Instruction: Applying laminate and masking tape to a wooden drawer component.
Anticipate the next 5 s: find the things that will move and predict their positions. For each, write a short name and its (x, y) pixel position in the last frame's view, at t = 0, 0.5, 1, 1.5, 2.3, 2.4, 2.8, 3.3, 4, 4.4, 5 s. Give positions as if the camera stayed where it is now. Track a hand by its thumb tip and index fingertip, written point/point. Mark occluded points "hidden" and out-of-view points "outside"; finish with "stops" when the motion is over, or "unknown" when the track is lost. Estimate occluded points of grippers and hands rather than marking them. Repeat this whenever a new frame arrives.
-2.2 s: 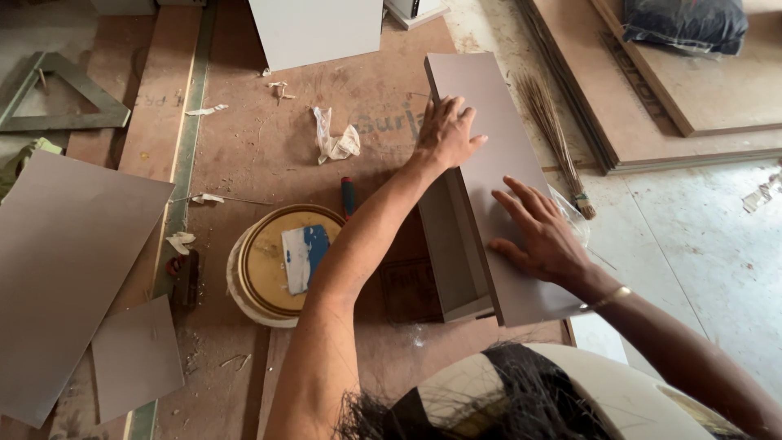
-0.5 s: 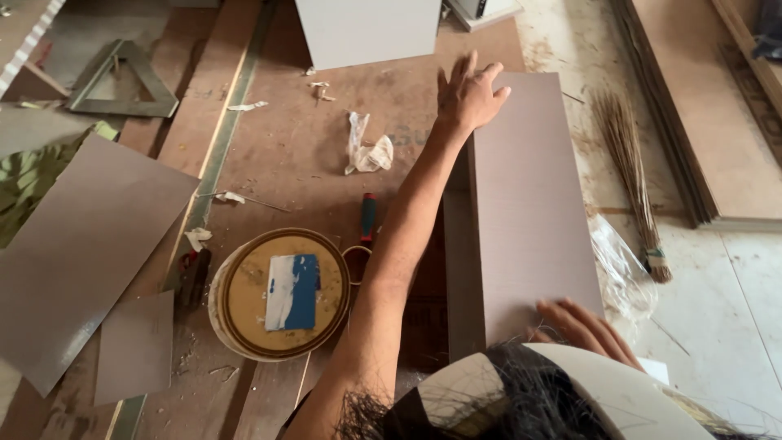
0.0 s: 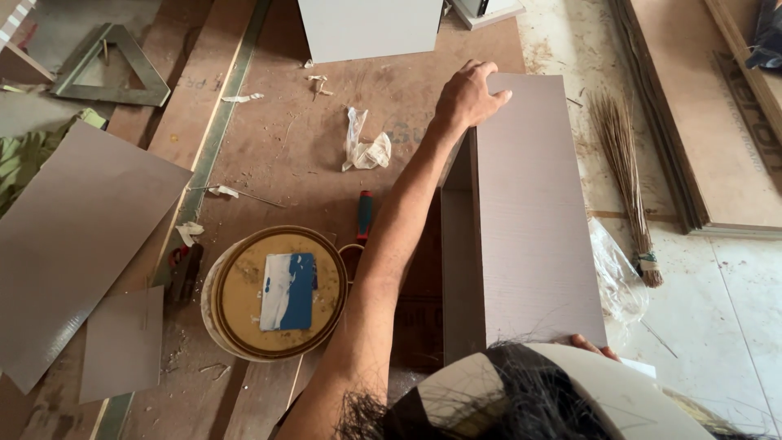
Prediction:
wooden drawer with mauve laminate: (533, 205) (534, 204) (527, 217) (522, 218) (510, 198) (520, 193) (513, 181) (522, 159) (523, 166) (497, 231) (497, 231)
left hand: (507, 94)/(490, 70) (502, 90)/(488, 66) (480, 83)/(471, 71) (477, 84)/(466, 71) (484, 106)/(463, 74) (493, 119)/(470, 83) (498, 160)/(472, 115) (483, 201)/(478, 178) (480, 213)/(474, 185) (449, 277)/(442, 232) (422, 327)/(428, 296)

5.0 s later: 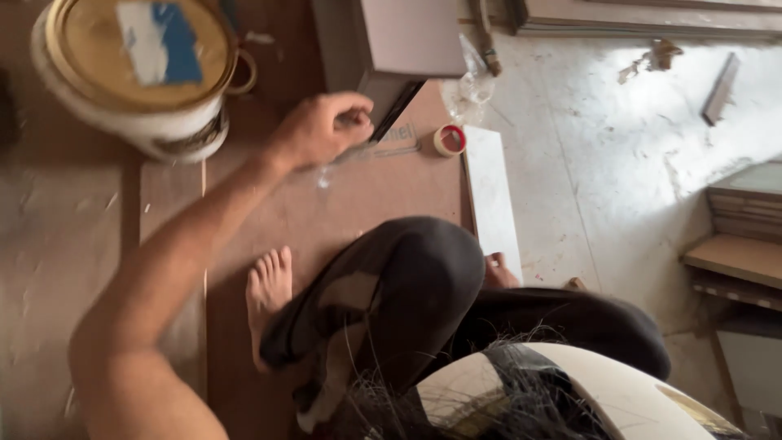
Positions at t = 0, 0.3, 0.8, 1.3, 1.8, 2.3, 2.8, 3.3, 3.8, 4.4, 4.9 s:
wooden drawer with mauve laminate: (397, 43) (397, 43) (397, 43) (397, 43) (426, 27) (455, 6) (504, 18) stops
masking tape roll with red core: (450, 141) (450, 141) (450, 141) (450, 141) (450, 141) (450, 141) (428, 161) (442, 181) (429, 187) (438, 197) (452, 202)
left hand: (370, 129)/(368, 104) (432, 89)/(431, 47) (507, 162)/(529, 78) (433, 114)/(419, 92) (427, 123)/(414, 103) (426, 121)/(416, 99) (416, 111)/(413, 107) (456, 184)/(451, 149) (435, 182)/(424, 178) (438, 188)/(432, 185) (355, 162)/(345, 157)
right hand: (479, 280)/(480, 261) (497, 244)/(500, 228) (589, 164)/(599, 153) (507, 121)/(517, 95) (484, 126)/(492, 109) (483, 120)/(486, 107) (432, 172)/(431, 171) (435, 212)/(438, 201) (438, 202)/(425, 197) (457, 203)/(444, 202) (468, 204)/(458, 191)

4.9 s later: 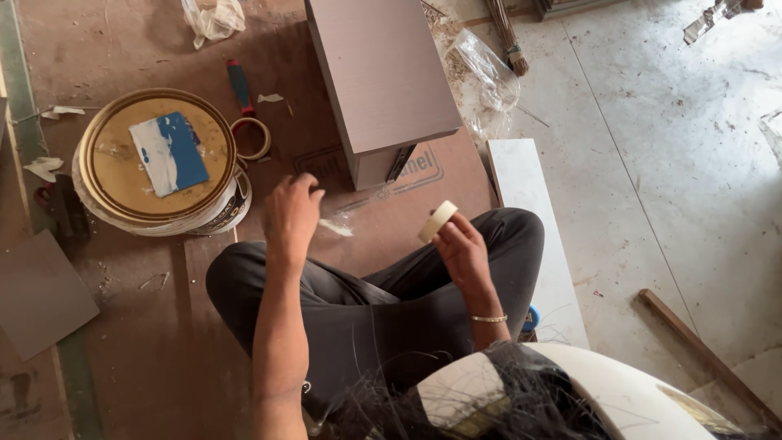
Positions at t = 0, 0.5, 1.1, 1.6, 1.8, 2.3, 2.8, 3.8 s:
masking tape roll with red core: (437, 221) (408, 231) (425, 215) (434, 209) (435, 210) (426, 217) (374, 199) (337, 204)
small scrap of masking tape: (335, 226) (319, 239) stops
left hand: (326, 197)/(318, 193) (416, 262)/(413, 201) (423, 238)/(414, 211) (421, 234)/(416, 218) (422, 234)/(417, 216) (416, 222)/(412, 214) (381, 167)/(361, 164) (366, 165)/(352, 126)
right hand: (453, 223)/(443, 209) (434, 225)/(413, 214) (415, 245)/(419, 221) (419, 237)/(417, 222) (420, 238)/(418, 221) (415, 242)/(414, 224) (368, 195)/(367, 209) (349, 168)/(341, 193)

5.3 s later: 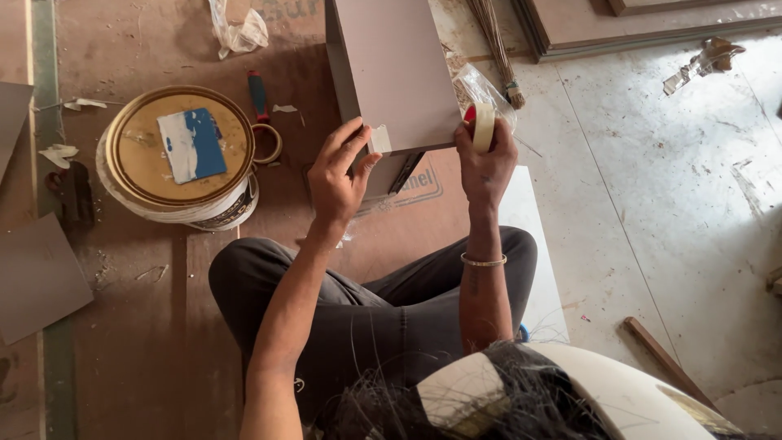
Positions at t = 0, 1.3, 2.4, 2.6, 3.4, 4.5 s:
wooden drawer with mauve laminate: (389, 64) (391, 72) (384, 72) (384, 72) (376, 55) (385, 35)
masking tape roll with red core: (480, 127) (466, 148) (423, 192) (414, 185) (402, 198) (455, 111)
left hand: (382, 152)/(368, 128) (354, 155)/(340, 135) (439, 159)/(425, 156) (443, 150)/(430, 141) (425, 151)/(440, 129) (355, 126)/(332, 89)
right hand: (461, 126)/(472, 124) (443, 149)/(458, 149) (421, 189)/(413, 203) (420, 182)/(409, 201) (414, 160)/(414, 180) (446, 109)/(444, 105)

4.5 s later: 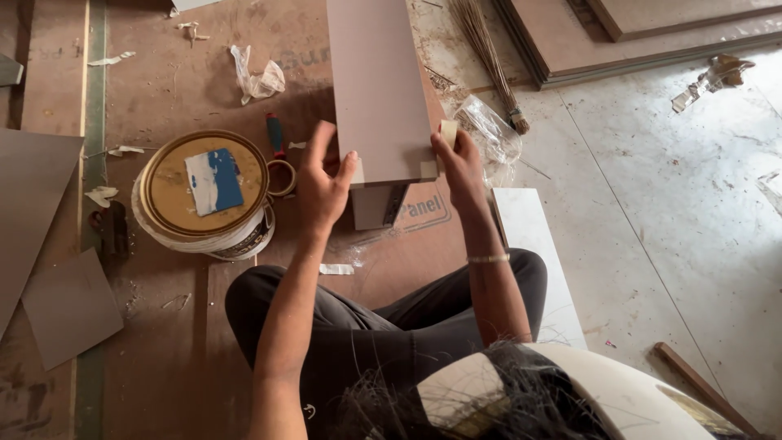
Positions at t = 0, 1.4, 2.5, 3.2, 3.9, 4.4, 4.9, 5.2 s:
wooden drawer with mauve laminate: (376, 76) (367, 159) (385, 119) (386, 123) (378, 102) (394, 101) (399, 99) (395, 124)
masking tape roll with red core: (447, 136) (513, 61) (534, 235) (507, 223) (479, 210) (481, 209) (485, 201) (476, 63)
left hand: (353, 154)/(331, 124) (346, 306)/(324, 294) (298, 112)/(272, 109) (369, 161)/(349, 145) (332, 191)/(332, 165) (364, 212)/(354, 190) (366, 200)/(350, 167) (355, 68)/(337, 51)
right hand: (437, 134)/(438, 131) (506, 36)/(509, 46) (524, 229)/(534, 217) (484, 214)/(496, 193) (463, 219)/(472, 201) (450, 217)/(469, 201) (462, 208)/(477, 191) (451, 68)/(472, 52)

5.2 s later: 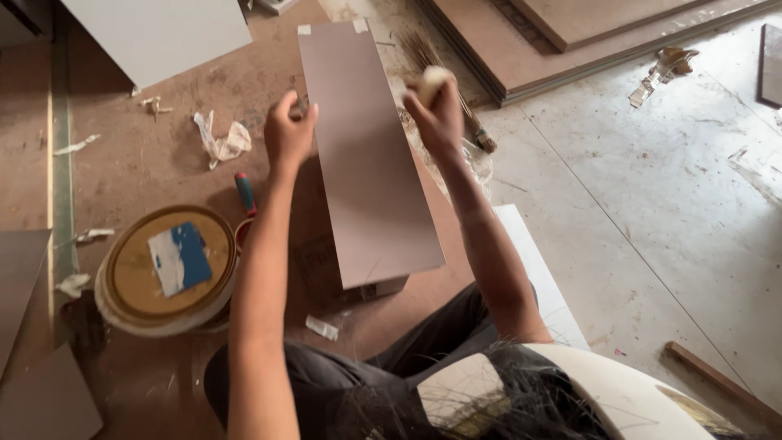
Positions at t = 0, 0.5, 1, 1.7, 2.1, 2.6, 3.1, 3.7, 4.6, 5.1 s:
wooden drawer with mauve laminate: (364, 153) (369, 158) (371, 159) (375, 179) (371, 182) (374, 179) (374, 177) (354, 164) (349, 159) (351, 151)
masking tape roll with red core: (431, 86) (402, 39) (405, 43) (406, 48) (400, 51) (400, 53) (404, 57) (448, 248) (447, 255) (453, 257)
left hand: (316, 106)/(297, 93) (314, 55)/(303, 47) (316, 57)/(304, 45) (324, 56)/(303, 33) (323, 60)/(303, 36) (324, 64)/(319, 42) (338, 83)/(321, 54) (349, 303)/(324, 253) (344, 294)/(318, 257) (337, 288)/(321, 259)
right hand: (408, 94)/(426, 75) (385, 50)/(397, 34) (386, 52)/(398, 38) (385, 55)/(397, 41) (384, 57)/(397, 41) (383, 60)/(399, 43) (385, 63)/(401, 49) (425, 263)/(438, 232) (422, 272)/(437, 250) (422, 265)/(441, 252)

